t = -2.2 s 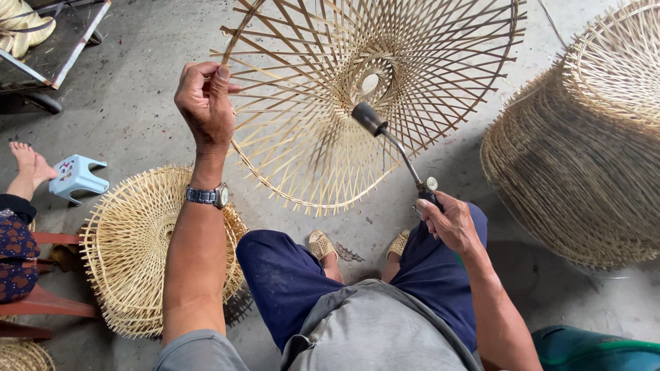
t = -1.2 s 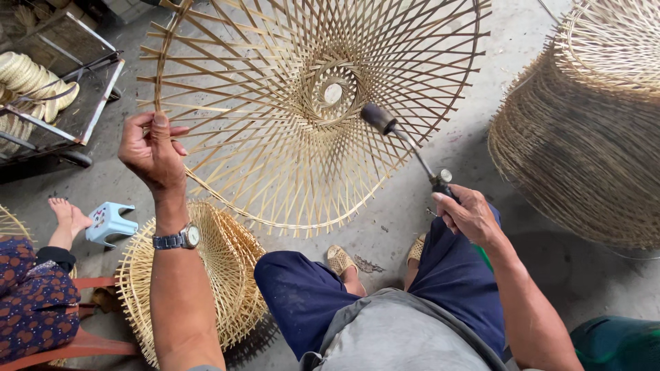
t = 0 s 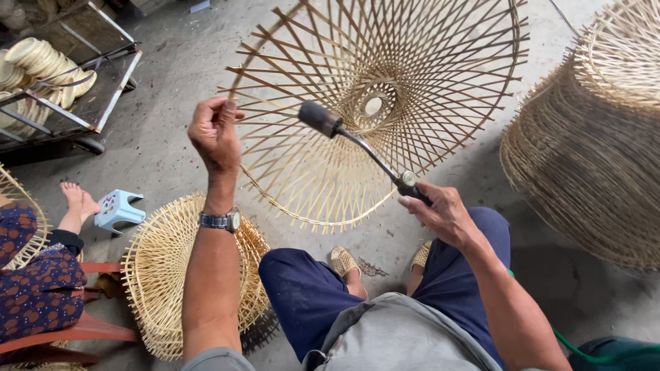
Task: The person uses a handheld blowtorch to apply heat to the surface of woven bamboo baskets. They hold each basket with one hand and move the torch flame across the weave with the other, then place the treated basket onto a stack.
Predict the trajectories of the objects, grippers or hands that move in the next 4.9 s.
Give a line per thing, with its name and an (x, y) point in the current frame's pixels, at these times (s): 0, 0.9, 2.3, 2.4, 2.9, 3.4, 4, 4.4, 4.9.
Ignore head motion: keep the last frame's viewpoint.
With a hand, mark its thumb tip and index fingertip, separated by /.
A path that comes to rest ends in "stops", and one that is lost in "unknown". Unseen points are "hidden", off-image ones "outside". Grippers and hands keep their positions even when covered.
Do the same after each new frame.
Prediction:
gas blowtorch: (369, 153) (356, 176) (383, 205) (402, 191) (411, 170) (464, 129) (397, 161) (381, 173) (413, 125)
woven bamboo basket: (372, 106) (377, 82) (354, 74) (355, 74) (357, 87) (356, 97) (370, 96) (374, 98) (373, 103)
left hand: (231, 100)/(231, 101) (248, 78)/(246, 79) (212, 75)/(211, 75) (213, 75)/(212, 75) (216, 80)/(214, 82) (217, 86)/(213, 89) (242, 83)/(238, 84) (250, 84)/(246, 85) (257, 90)/(252, 91)
right hand: (407, 195)/(413, 203) (392, 216)/(396, 210) (412, 230)/(424, 238) (421, 221)/(432, 233) (433, 208)/(442, 221) (470, 174)/(473, 191) (423, 200)/(429, 192) (421, 210)/(426, 206) (435, 176)/(439, 183)

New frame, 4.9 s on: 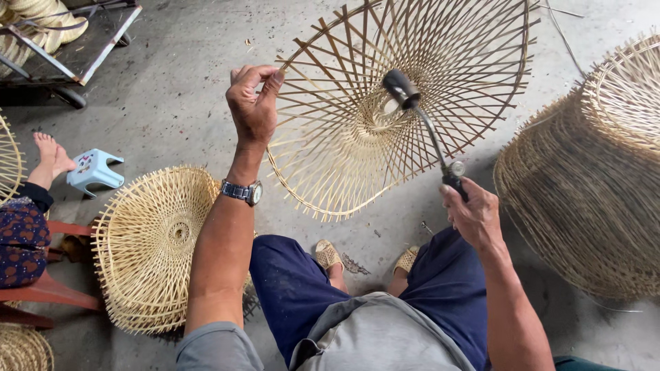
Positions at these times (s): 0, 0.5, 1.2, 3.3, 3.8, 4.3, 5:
gas blowtorch: (431, 134) (355, 170) (362, 191) hidden hidden (465, 152) (641, 180)
woven bamboo basket: (392, 104) (393, 89) (391, 72) (141, 164) (202, 228) stops
left hand: (284, 70)/(278, 71) (285, 53)/(280, 52) (278, 48)/(276, 49) (127, 291)/(129, 287) (244, 289)/(231, 304) (314, 323)/(315, 325) (348, 172)/(348, 164)
right hand: (445, 188)/(446, 196) (390, 214)/(395, 205) (398, 225)/(403, 215) unknown

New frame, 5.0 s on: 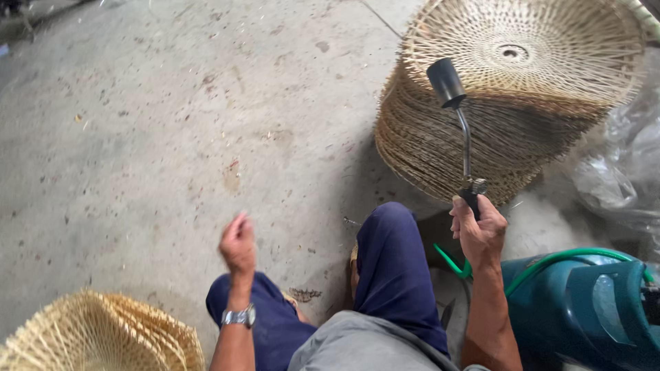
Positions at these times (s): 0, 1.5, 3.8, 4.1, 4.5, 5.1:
gas blowtorch: (466, 142) (564, 210) (319, 136) (328, 105) (352, 89) (363, 71)
woven bamboo basket: (510, 53) (532, 43) (244, 109) (238, 117) (238, 135) (235, 136)
left hand: (247, 223)/(243, 215) (469, 112)/(462, 100) outside outside outside outside
right hand: (457, 196)/(457, 209) (531, 256)/(524, 263) (356, 176)/(356, 179) (360, 158)/(360, 161) (379, 135)/(381, 144) (389, 126)/(390, 138)

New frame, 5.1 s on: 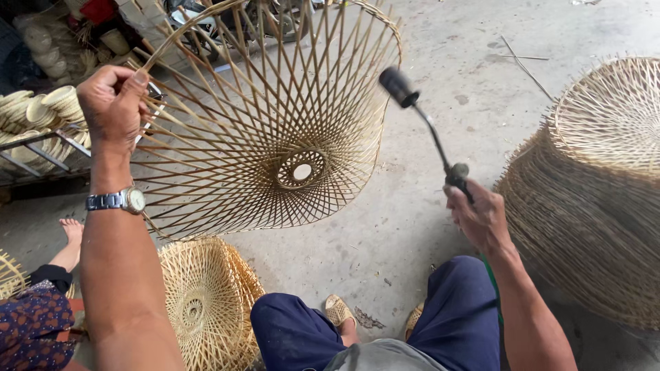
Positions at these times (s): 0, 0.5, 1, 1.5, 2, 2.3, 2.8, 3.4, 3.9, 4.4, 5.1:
gas blowtorch: (433, 134) (445, 112) (435, 108) (439, 101) (455, 119) (449, 122) (462, 132) (453, 151) (447, 168) (431, 186) (419, 191)
woven bamboo basket: (301, 171) (301, 176) (292, 183) (290, 184) (289, 187) (287, 187) (290, 194) (285, 174) (282, 163) (286, 135) (292, 103)
left hand: (145, 69)/(145, 82) (142, 81)/(141, 88) (129, 91)/(129, 104) (144, 87)/(141, 97) (150, 90)/(150, 100) (126, 97)/(128, 109) (93, 126)/(97, 137) (64, 147)/(72, 154) (53, 158)/(67, 164) (53, 146)/(69, 155) (48, 119)/(68, 130)
right hand: (449, 189)/(450, 201) (459, 168)/(460, 185) (459, 165)/(460, 183) (463, 161)/(465, 182) (476, 171)/(478, 189) (474, 173)/(474, 189) (483, 184)/(480, 201) (476, 201)/(476, 218) (469, 214)/(470, 230) (452, 226)/(457, 245) (437, 231)/(441, 249)

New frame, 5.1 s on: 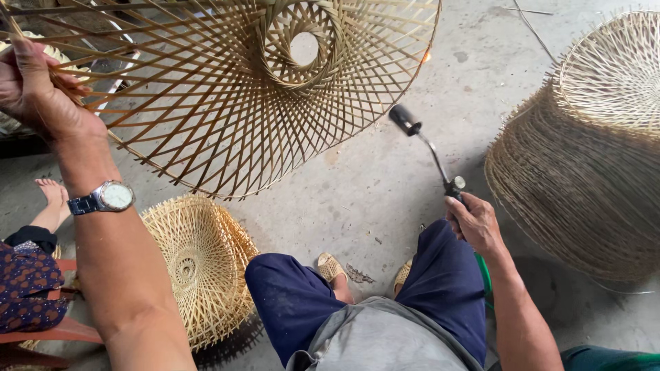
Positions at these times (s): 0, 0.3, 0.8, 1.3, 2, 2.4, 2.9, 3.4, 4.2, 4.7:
gas blowtorch: (434, 155) (438, 154) (417, 167) (401, 180) (395, 186) (402, 179) (395, 175) (387, 180) (400, 187) (410, 181)
woven bamboo basket: (302, 48) (313, 37) (315, 40) (321, 49) (351, 45) (361, 44) (371, 54) (368, 61) (357, 68) (334, 70)
left hand: (27, 50)/(52, 65) (33, 43)/(53, 52) (46, 33)/(67, 39) (76, 33)/(92, 37) (161, 40)/(175, 43) (192, 64)/(208, 72) (208, 87)/(220, 94) (187, 88)/(199, 94) (139, 77)/(154, 83) (97, 79)/(111, 85)
right hand: (448, 197)/(451, 215) (448, 199)/(449, 217) (433, 206)/(436, 221) (427, 218)/(431, 233) (424, 237)/(428, 248) (429, 229)/(432, 238) (420, 226)/(424, 230) (413, 229)/(417, 230) (424, 238)/(428, 243) (437, 229)/(439, 242)

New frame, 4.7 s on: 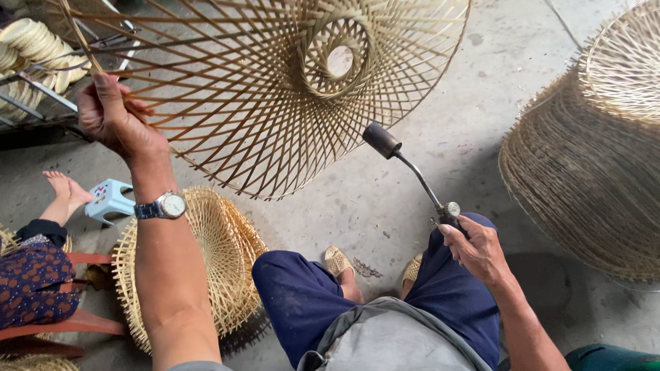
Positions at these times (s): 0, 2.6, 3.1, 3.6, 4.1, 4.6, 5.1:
gas blowtorch: (418, 175) (403, 147) (379, 160) (384, 167) (390, 150) (398, 144) (387, 142)
woven bamboo basket: (338, 61) hidden hidden (343, 59) (341, 62) (354, 67) (357, 61)
right hand: (446, 224)/(448, 238) (426, 199)/(428, 210) (408, 211)/(413, 216) (416, 213)/(420, 212) (420, 205)/(423, 206) (423, 200)/(429, 206) (418, 197)/(424, 198)

